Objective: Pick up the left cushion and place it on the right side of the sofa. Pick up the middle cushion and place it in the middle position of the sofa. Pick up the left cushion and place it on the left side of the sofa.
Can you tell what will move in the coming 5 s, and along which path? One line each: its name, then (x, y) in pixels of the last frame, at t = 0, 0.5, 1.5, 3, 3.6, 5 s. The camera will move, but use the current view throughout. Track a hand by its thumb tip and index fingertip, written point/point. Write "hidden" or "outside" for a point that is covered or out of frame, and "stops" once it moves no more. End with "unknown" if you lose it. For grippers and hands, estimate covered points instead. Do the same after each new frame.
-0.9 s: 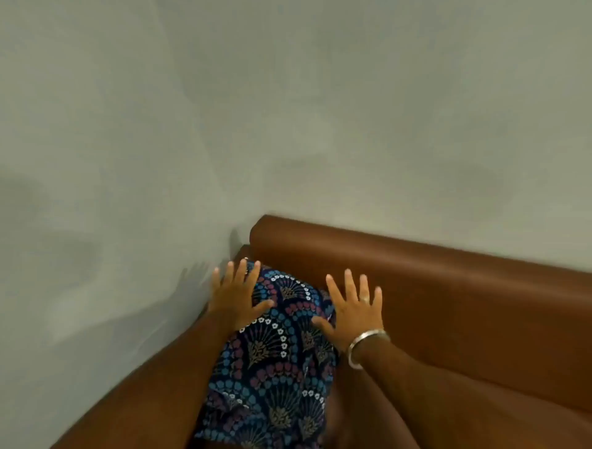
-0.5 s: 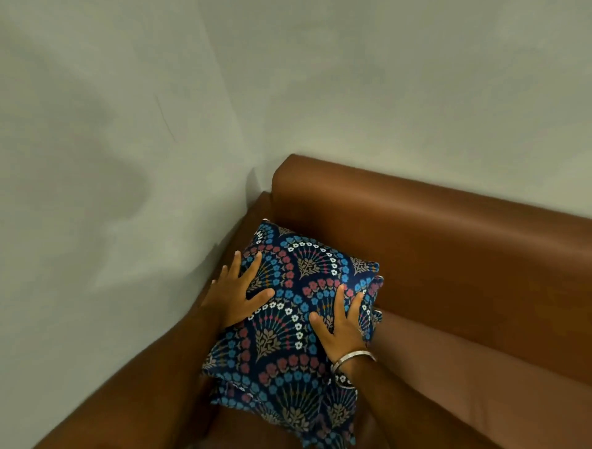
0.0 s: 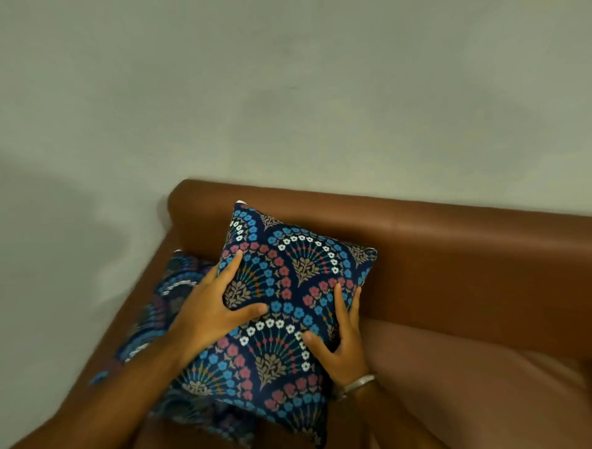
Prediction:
blue fan-patterned cushion: (278, 315) outside hidden (498, 358) stops
blue fan-patterned cushion: (166, 315) (183, 325) (202, 337) (394, 317) stops
blue fan-patterned cushion: hidden hidden hidden (214, 345) (226, 346) (222, 303)
left hand: (265, 309)/(238, 249) outside/(576, 333) (184, 314)/(175, 282) (318, 342)/(306, 305) (211, 309)/(195, 289) (376, 366)/(365, 319)
right hand: (300, 333)/(338, 282) outside (199, 329)/(231, 298) (336, 382)/(336, 341) (231, 331)/(273, 312) (427, 379)/(463, 350)

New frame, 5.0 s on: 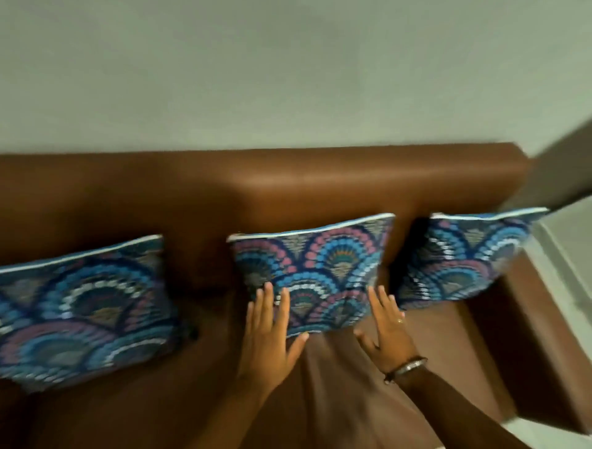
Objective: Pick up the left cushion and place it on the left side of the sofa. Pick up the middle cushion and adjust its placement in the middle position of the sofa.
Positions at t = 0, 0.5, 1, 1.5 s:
blue fan-patterned cushion: (467, 259) (485, 249) (484, 256) (467, 257)
left hand: (307, 335)/(285, 290) (457, 270)/(415, 249) (448, 271)/(421, 256) (290, 287)/(249, 269)
right hand: (353, 325)/(376, 287) (483, 269)/(519, 241) (487, 265)/(520, 248) (359, 277)/(376, 252)

